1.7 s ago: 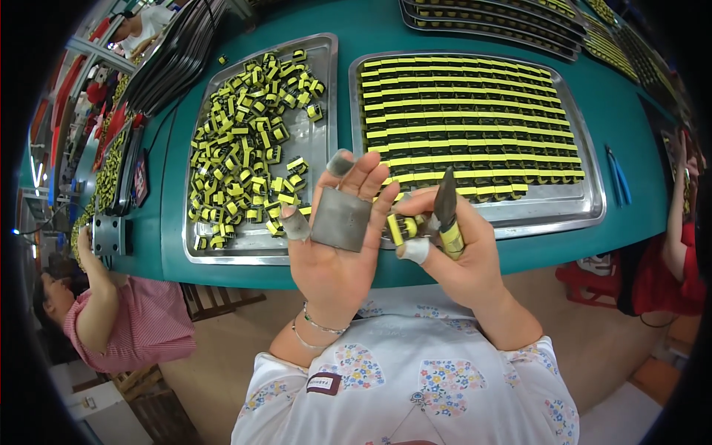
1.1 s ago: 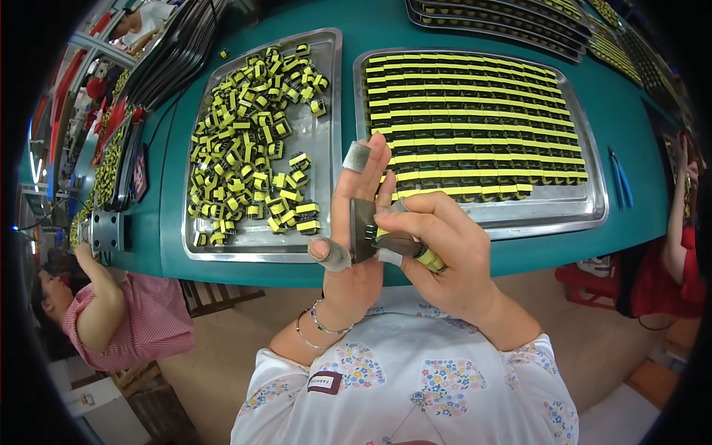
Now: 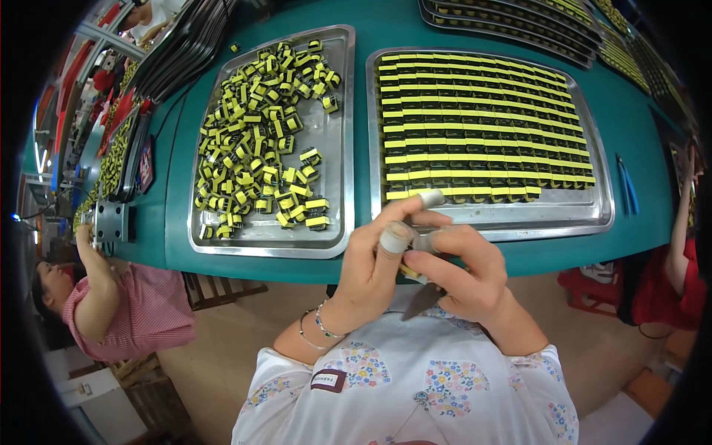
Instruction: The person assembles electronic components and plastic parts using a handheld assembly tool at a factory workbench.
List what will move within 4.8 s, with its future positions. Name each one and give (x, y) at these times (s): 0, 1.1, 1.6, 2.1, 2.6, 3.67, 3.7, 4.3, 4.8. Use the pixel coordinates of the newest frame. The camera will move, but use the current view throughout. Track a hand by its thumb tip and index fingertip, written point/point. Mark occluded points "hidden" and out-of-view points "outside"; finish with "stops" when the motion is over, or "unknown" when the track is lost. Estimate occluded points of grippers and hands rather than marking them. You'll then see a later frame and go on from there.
square dark metal plate: hidden (277, 244) (322, 222) (337, 227) (347, 233) (340, 237) (339, 239) (340, 240) (334, 239)
pliers with yellow-taped handles: (428, 296) (552, 190) (441, 240) (431, 224) (436, 238) (428, 227) stops
small yellow and black transformer: (408, 269) hidden (547, 195) stops
small yellow and black transformer: (317, 222) (312, 219) (359, 206) (383, 219) (398, 229) (379, 218) (378, 220) (378, 219) (373, 216)
left hand: (397, 224)/(418, 196) (306, 234)/(292, 206) (349, 223)/(359, 176) (370, 222)/(384, 187) (389, 237)/(394, 206) (396, 235)/(373, 200) (395, 236)/(372, 201) (395, 239)/(367, 201) (391, 234)/(363, 195)
right hand: (425, 271)/(413, 255) (552, 204)/(560, 185) (445, 259)/(448, 229) (437, 241)/(441, 210) (455, 244)/(446, 223) (424, 244)/(439, 217) (425, 243)/(439, 218) (421, 247)/(436, 222) (428, 242)/(437, 220)

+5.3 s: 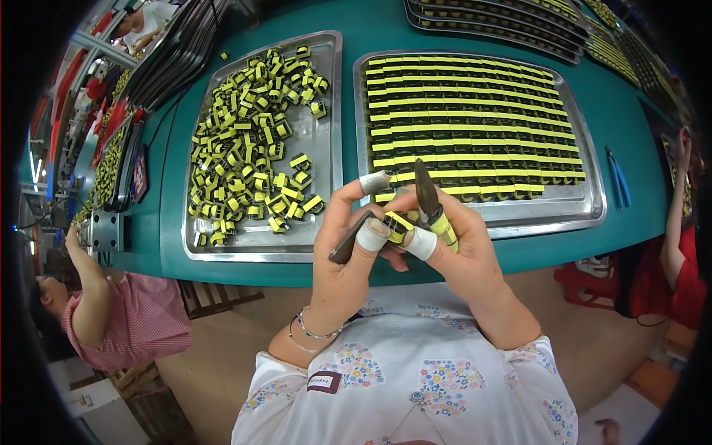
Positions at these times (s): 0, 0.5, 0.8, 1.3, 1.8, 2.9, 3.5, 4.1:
square dark metal plate: (350, 238) (338, 219) (346, 225) (369, 223) (388, 221) (271, 217) (321, 227) (324, 241)
pliers with yellow-taped handles: (431, 204) (428, 216) (408, 240) (407, 234) (395, 289) (549, 189) (463, 224) (419, 227)
small yellow and black transformer: (397, 227) (378, 222) (374, 228) (376, 236) (390, 266) hidden (549, 191) (549, 191)
small yellow and black transformer: (314, 205) (314, 205) (314, 205) (314, 205) (314, 205) hidden (362, 209) (363, 217)
left hand: (373, 218)/(373, 181) (257, 206)/(345, 142) (261, 221)/(350, 137) unknown
right hand: (407, 237)/(390, 209) (387, 239)/(382, 207) (389, 243)/(378, 213) (406, 244)/(387, 222) (410, 264)/(385, 247) (551, 202)/(555, 182) (458, 242)/(462, 209) (422, 243)/(425, 215)

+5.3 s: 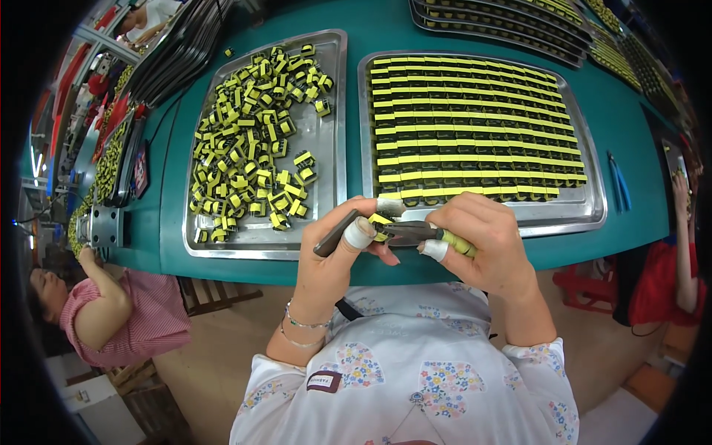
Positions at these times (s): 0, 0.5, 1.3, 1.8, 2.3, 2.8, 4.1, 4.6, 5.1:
square dark metal plate: (336, 234) (330, 226) (326, 229) (327, 231) (330, 235) (329, 233) (328, 215) (353, 220) (356, 227)
pliers with yellow-taped handles: (423, 233) (426, 226) (420, 224) (413, 216) (412, 217) (416, 215) (446, 190) (421, 230) (410, 238)
small yellow and black transformer: (379, 226) (372, 210) (367, 210) (365, 206) (365, 206) (368, 209) (411, 212) (381, 223) (376, 229)
left hand: (365, 222)/(382, 199) (366, 217)/(369, 188) (379, 227)/(361, 193) (381, 220)/(355, 187) (384, 223)/(353, 193) (382, 222)/(357, 192) (271, 197)/(338, 158) (270, 217)/(357, 133) (278, 229)/(351, 139)
right hand: (429, 245)/(435, 221) (425, 243)/(436, 216) (428, 238)/(431, 214) (425, 232)/(427, 211) (421, 232)/(424, 212) (426, 231)/(425, 206) (412, 226)/(410, 194) (399, 242)/(388, 207) (402, 248)/(384, 213)

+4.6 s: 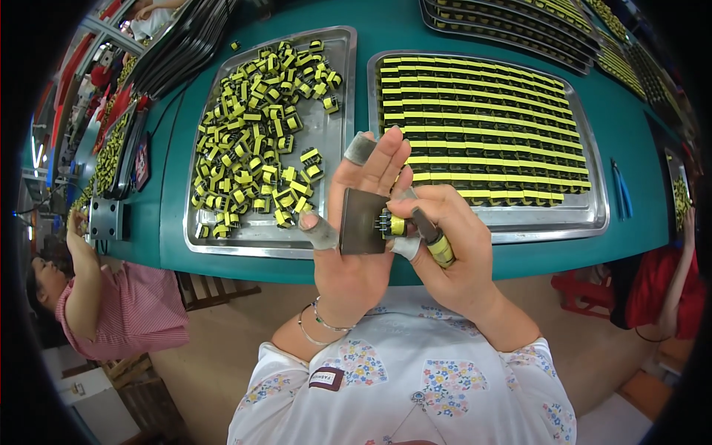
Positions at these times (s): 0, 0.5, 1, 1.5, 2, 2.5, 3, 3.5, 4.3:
square dark metal plate: (364, 221) (366, 229) (380, 224) (370, 224) (367, 219) (333, 231) (314, 203) (296, 198) (322, 200)
pliers with yellow-taped handles: (429, 233) (419, 240) (421, 234) (386, 253) (376, 268) (462, 264) (572, 196) (573, 196) (463, 239)
small yellow and black transformer: (392, 225) (386, 230) (391, 229) (382, 230) (417, 239) (453, 248) hidden hidden (568, 199)
small yellow and black transformer: (313, 172) (313, 172) (313, 172) (313, 172) (313, 172) (313, 172) (313, 172) (313, 172) (333, 177)
left hand: (280, 217)/(368, 133) (289, 230)/(362, 138) (327, 233)/(379, 139) (313, 203)/(390, 153) (340, 207)/(380, 185) (347, 197)/(359, 169) (309, 193)/(317, 164) (287, 197)/(295, 150) (325, 198)/(322, 165)
right hand: (407, 244)/(398, 208) (409, 250)/(394, 215) (416, 241)/(402, 215) (405, 246)/(389, 223) (390, 259)/(383, 244) (466, 249)/(464, 227) (578, 217)/(581, 194) (578, 217)/(583, 193) (453, 245)/(457, 224)

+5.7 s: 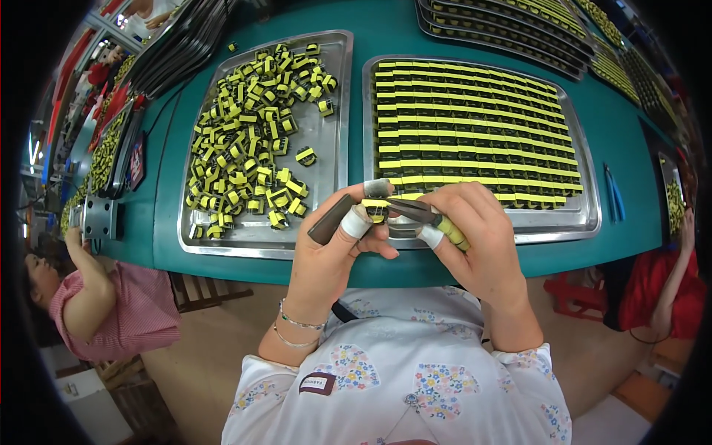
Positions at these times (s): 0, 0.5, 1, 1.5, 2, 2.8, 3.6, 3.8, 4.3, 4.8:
square dark metal plate: (332, 219) (341, 222) (344, 227) (344, 230) (343, 225) (335, 211) (358, 224) (361, 225) (371, 225) (397, 231)
pliers with yellow-taped handles: (425, 215) (426, 224) (429, 221) (431, 225) (443, 219) (461, 190) (409, 249) (415, 235) (408, 251) (409, 289)
small yellow and black transformer: (375, 209) (387, 213) (391, 211) (389, 212) (390, 206) (424, 214) (379, 229) (378, 229) (384, 230) (417, 266)
left hand: (361, 208)/(380, 187) (377, 217)/(389, 193) (392, 225)/(377, 192) (394, 228)/(376, 196) (390, 218)/(380, 187) (281, 193)/(347, 154) (287, 221)/(364, 135) (301, 231)/(370, 140) (314, 206)/(391, 150) (383, 213)/(410, 193)
right hand: (432, 234)/(430, 204) (438, 237)/(431, 211) (434, 238)/(435, 211) (440, 243)/(439, 216) (442, 241)/(445, 214) (423, 229)/(418, 201) (404, 249)/(387, 215) (409, 247)/(390, 218) (411, 254)/(390, 228) (423, 266)/(409, 255)

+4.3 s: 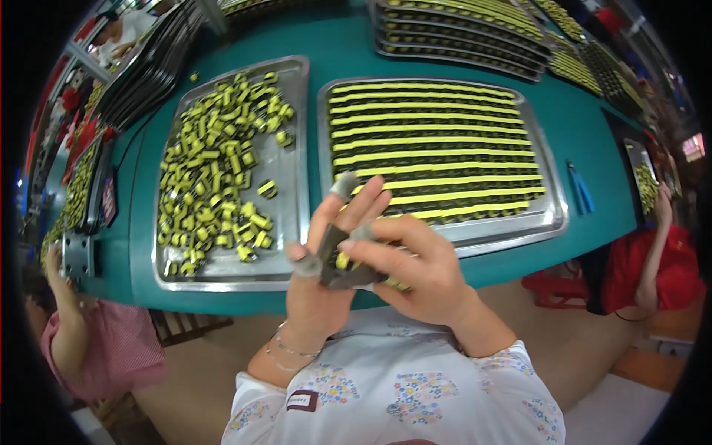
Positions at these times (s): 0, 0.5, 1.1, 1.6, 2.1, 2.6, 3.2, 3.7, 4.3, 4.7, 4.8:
square dark metal plate: (333, 255) (360, 257) (270, 222) (273, 215) (276, 236) (293, 243) (311, 253) (307, 257) stops
pliers with yellow-taped handles: (373, 275) (377, 311) (549, 206) (532, 200) (494, 223) (389, 238) (396, 248) stops
small yellow and black transformer: (344, 260) (368, 290) hidden hidden hidden hidden hidden hidden hidden hidden hidden
small yellow and black transformer: (268, 189) (268, 189) hidden hidden (319, 231) (335, 233) (353, 245) (343, 240) stops
left hand: (275, 244)/(348, 178) (344, 241)/(370, 218) (265, 222)/(269, 187) (261, 211)/(272, 182) (295, 220)/(320, 206) (320, 236)/(336, 207) (345, 249)/(352, 224) (353, 252)/(338, 220) (354, 255)/(334, 227) (354, 253)/(329, 223) (354, 250)/(336, 220)
right hand: (376, 276)/(352, 255) (390, 287)/(373, 279) (554, 223)/(556, 198) (538, 217)/(542, 197) (476, 237)/(480, 222) (396, 257)/(392, 228) (414, 251)/(400, 232) (405, 256)/(398, 232) (394, 259)/(395, 238) (399, 261)/(396, 239) (402, 260)/(398, 236)

